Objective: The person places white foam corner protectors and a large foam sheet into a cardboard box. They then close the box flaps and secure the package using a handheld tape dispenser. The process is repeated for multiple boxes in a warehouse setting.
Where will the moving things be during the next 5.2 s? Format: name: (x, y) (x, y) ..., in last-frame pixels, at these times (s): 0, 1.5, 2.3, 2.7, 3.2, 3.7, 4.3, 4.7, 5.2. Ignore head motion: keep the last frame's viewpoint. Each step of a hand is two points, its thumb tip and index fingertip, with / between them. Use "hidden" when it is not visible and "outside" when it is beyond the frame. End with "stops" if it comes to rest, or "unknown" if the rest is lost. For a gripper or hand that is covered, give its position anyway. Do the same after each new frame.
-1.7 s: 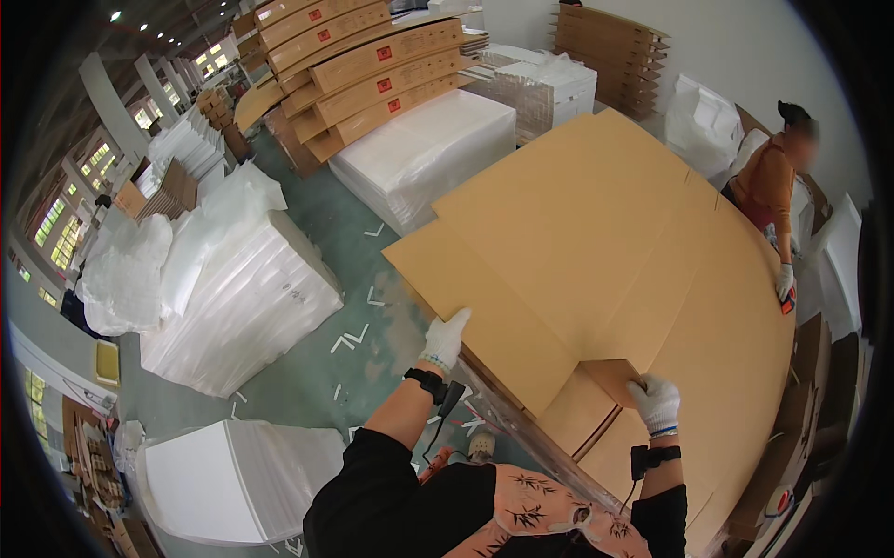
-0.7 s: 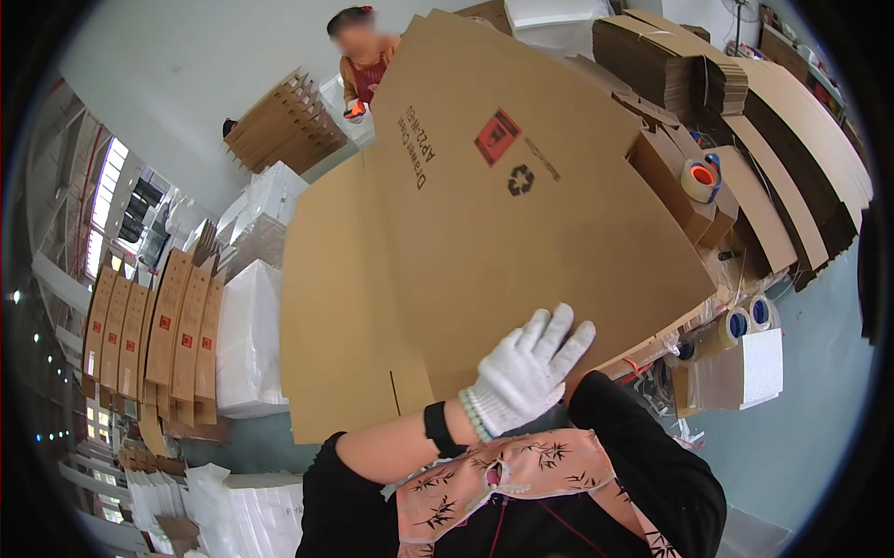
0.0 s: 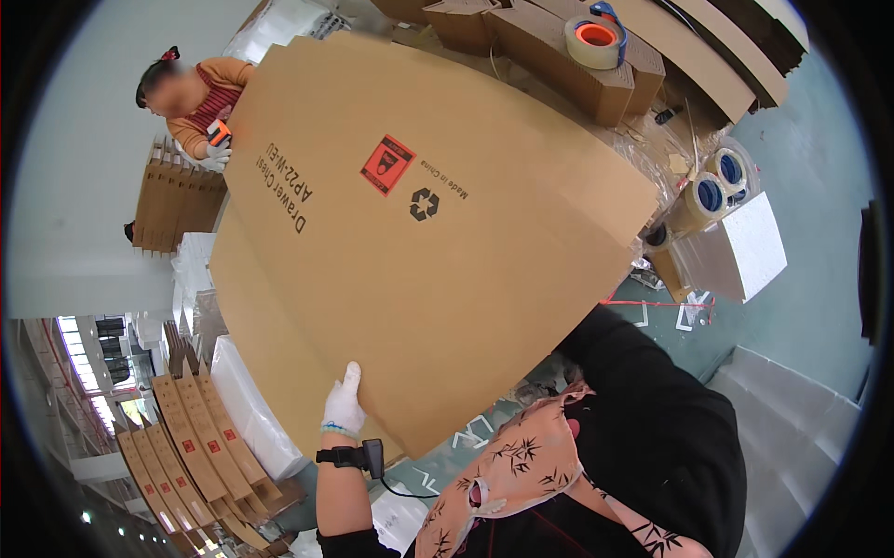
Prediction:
large printed cardboard box: (412, 251) (391, 224) (403, 239) (402, 241) (415, 260) (395, 287) (378, 323) (317, 282) (314, 272)
blue and orange tape dispenser: (596, 39) (596, 39) (586, 41) (542, 139) (594, 203) (484, 354) (398, 449) (348, 330) (460, 299)
left hand: (351, 369)/(356, 372) (360, 362)/(324, 342) (375, 372)/(341, 336) (377, 370)/(342, 335) (384, 372)/(347, 335) (361, 357)/(351, 316) (345, 353)/(348, 323) (377, 325)/(380, 309) (383, 320)/(380, 299)
right hand: (460, 238)/(470, 201) (503, 211)/(507, 178) (605, 48)/(615, 50) (549, 120)/(527, 114) (596, 191)/(570, 187) (531, 281)/(535, 259) (406, 440)/(404, 412) (393, 333)/(381, 330) (506, 341)/(506, 333)

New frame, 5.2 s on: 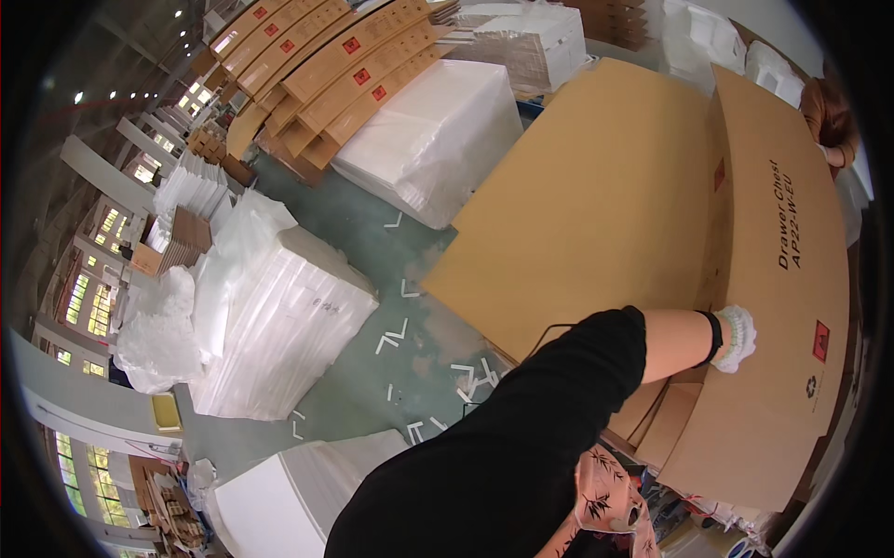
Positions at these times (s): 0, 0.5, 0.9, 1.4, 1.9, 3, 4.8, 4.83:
large printed cardboard box: (761, 286) (787, 369) (779, 326) (735, 278) (718, 260) (815, 347) (769, 319) (773, 322)
blue and orange tape dispenser: (739, 431) (752, 545) hidden hidden hidden hidden hidden hidden
small folded cardboard insert: hidden hidden hidden hidden hidden (800, 363) (780, 422) (780, 429)
left hand: (729, 366)/(736, 352) (658, 473)/(697, 433) (634, 406)/(623, 386) (543, 358)/(535, 341) (517, 344)/(523, 354) (774, 407)/(770, 393) (687, 361)/(687, 348) (686, 364)/(683, 355)
right hand: (667, 450)/(666, 443) (725, 543)/(733, 538) unknown

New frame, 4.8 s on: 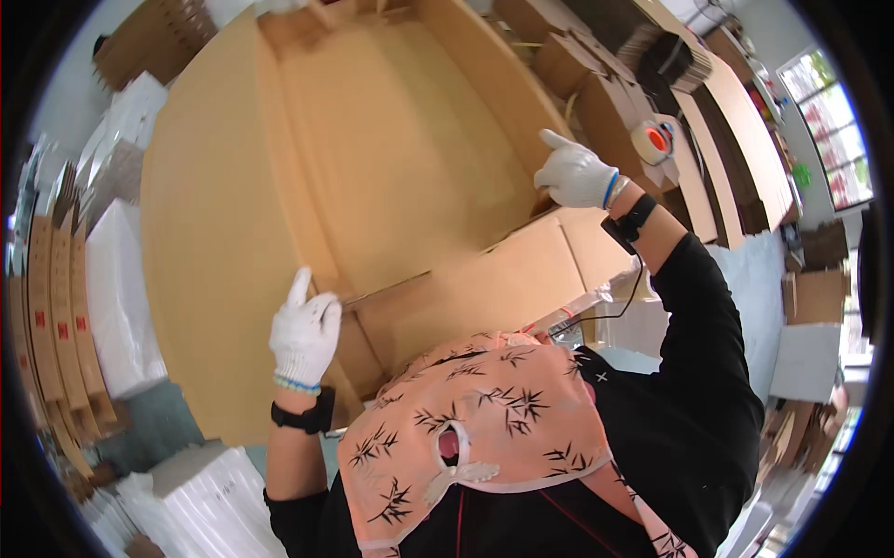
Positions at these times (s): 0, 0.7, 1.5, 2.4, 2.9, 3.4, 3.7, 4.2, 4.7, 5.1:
large printed cardboard box: (384, 167) (393, 135) (392, 130) (414, 142) (449, 132) (470, 132) (458, 134) (476, 130) (459, 152) (426, 140)
small folded cardboard insert: (542, 199) (510, 198) (510, 198) hidden hidden hidden hidden hidden hidden hidden
short cardboard strip: hidden (720, 167) (715, 157) (419, 253) (436, 254) stops
white L-shaped foam corner: hidden hidden hidden hidden hidden hidden hidden outside outside (675, 328)
white L-shaped foam corner: hidden hidden hidden hidden hidden hidden hidden outside outside (670, 367)
left hand: (335, 308)/(329, 302) (307, 307)/(288, 309) (309, 314)/(293, 321) (322, 311)/(297, 296) (360, 296)/(334, 270) (368, 292)/(339, 248) (356, 275)/(328, 232) (357, 265)/(331, 220) (355, 279)/(326, 249) (362, 270)/(334, 245)
right hand: (554, 183)/(545, 185) (691, 190)/(700, 188) (733, 205)/(734, 206) (528, 206)/(509, 200) (558, 339)/(563, 326) outside outside outside outside (677, 391)/(716, 374)

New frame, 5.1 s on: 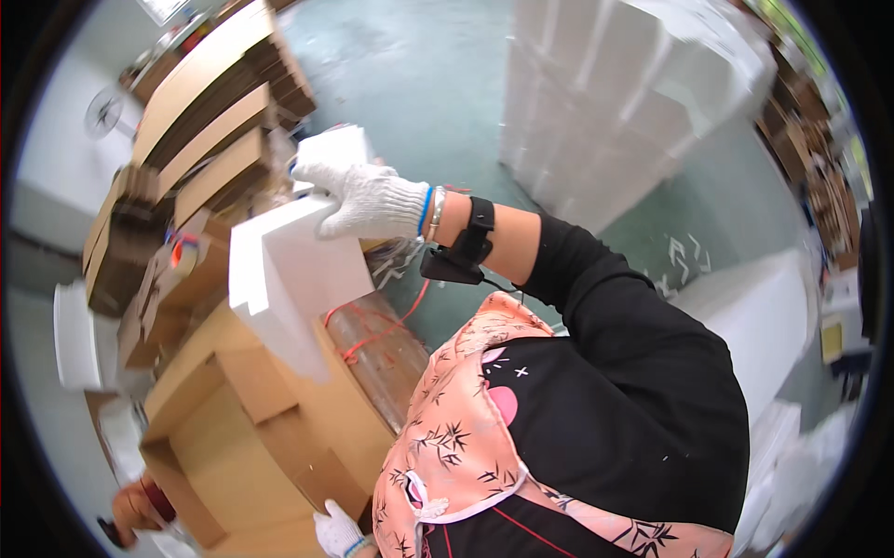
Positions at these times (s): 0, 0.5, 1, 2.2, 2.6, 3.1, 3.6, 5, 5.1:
large printed cardboard box: (230, 467) (291, 497) (309, 513) (279, 471) (263, 470) (261, 479) (264, 482) (248, 471) (248, 471)
white L-shaped foam corner: (265, 265) (235, 502) (391, 542) (313, 528) stops
white L-shaped foam corner: (286, 279) (247, 488) (380, 528) (244, 381) (229, 378) stops
small white foam square: (332, 148) (332, 148) (332, 148) (332, 148) (332, 148) (357, 168) (346, 163) (269, 456) (269, 456)
red plastic string: (391, 328) (391, 328) (391, 328) (391, 328) (391, 328) (391, 328) (391, 328) (363, 336) (390, 306)
left hand: (330, 503)/(322, 517) (391, 506)/(377, 520) outside (371, 519)/(377, 544) (375, 524)/(381, 546) (373, 535)/(381, 555) (376, 537)/(383, 557) (434, 412)/(404, 423) (439, 412)/(408, 424)
right hand: (332, 226)/(306, 168) (211, 456)/(201, 479) (366, 540)/(375, 554) (268, 375)/(262, 384) (281, 262)/(261, 256) (385, 194)/(376, 167) (381, 183)/(369, 157) (364, 329)/(357, 329) (408, 280)/(404, 279)

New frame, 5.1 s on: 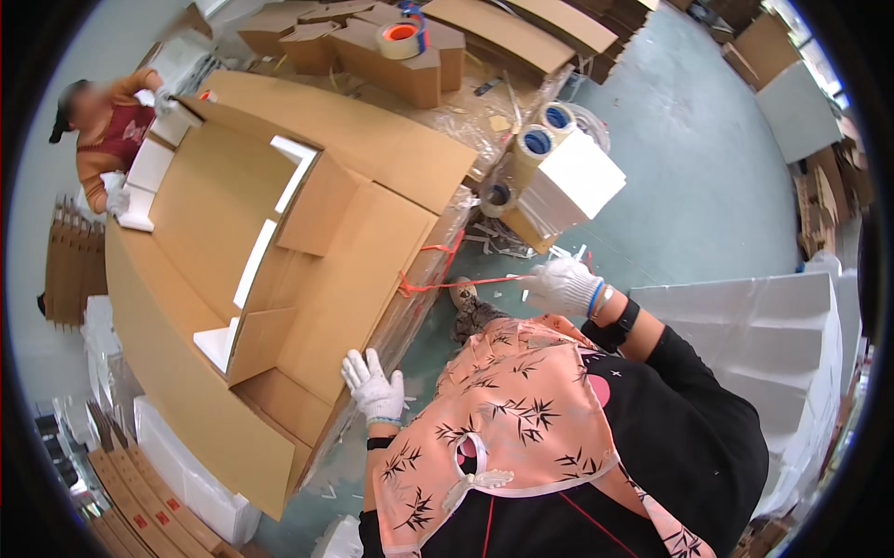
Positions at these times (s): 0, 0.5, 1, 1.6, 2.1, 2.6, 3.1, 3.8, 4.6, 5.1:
large printed cardboard box: (210, 223) (210, 223) (210, 223) (210, 223) (210, 223) (210, 223) (210, 223) (210, 223) (194, 246) (197, 222)
red plastic string: (489, 280) (457, 271) stops
long creased cardboard strip: (559, 20) (559, 20) (568, 1) (542, 4) (546, 18) (573, 28) (567, 28) (555, 32) (266, 193) (160, 311)
left hand: (397, 374)/(367, 351) (373, 367)/(340, 351) (472, 389)/(446, 389) (490, 395)/(468, 402) (509, 405)/(492, 410) (512, 443)/(507, 441) (530, 445)/(520, 440) (509, 447)/(506, 446) (202, 416)/(210, 376) (162, 466)/(163, 447)
right hand: (532, 298)/(530, 290) (627, 173)/(624, 158) (583, 62)/(594, 49) (549, 56)/(545, 51) (555, 57)/(558, 51) (561, 51)/(560, 44) (570, 61)/(577, 53) (558, 57)/(550, 40) (584, 61)/(546, 65) outside/(303, 44)

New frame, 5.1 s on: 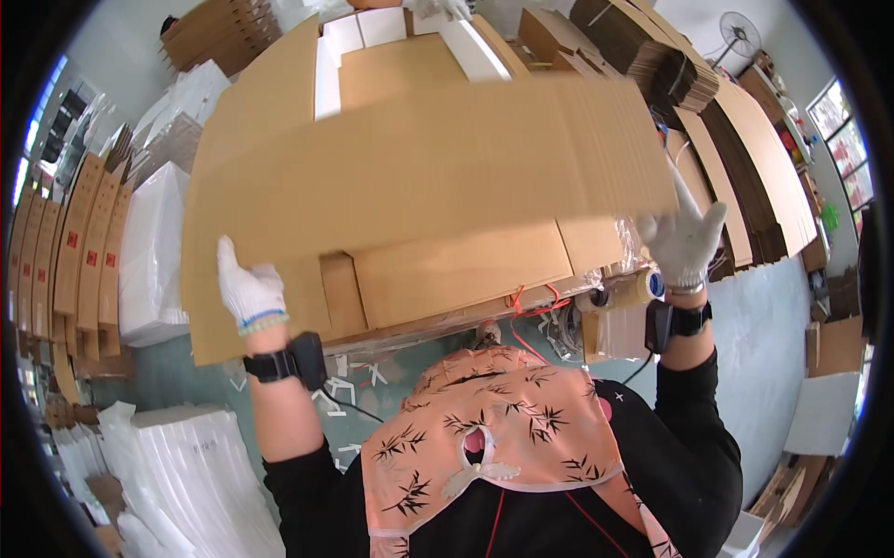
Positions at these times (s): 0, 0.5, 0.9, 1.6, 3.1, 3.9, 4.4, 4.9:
long creased cardboard strip: (440, 165) (399, 110) (406, 124) (435, 183) hidden hidden (450, 169) (417, 180)
large white foam sheet: hidden hidden hidden outside outside (182, 327) (539, 33) (414, 56)
left hand: (225, 238)/(236, 226) (212, 218)/(215, 214) (264, 168)/(249, 164) (353, 193)/(342, 171) outside (381, 392)/(382, 369) (432, 199)/(409, 176) (429, 211)/(413, 197)
right hand: (718, 204)/(655, 170) (552, 79)/(534, 73) (545, 102)/(539, 72) (506, 168)/(511, 174) (367, 335)/(339, 318) (430, 267)/(410, 266) (565, 128)/(566, 114) (459, 162)/(428, 145)

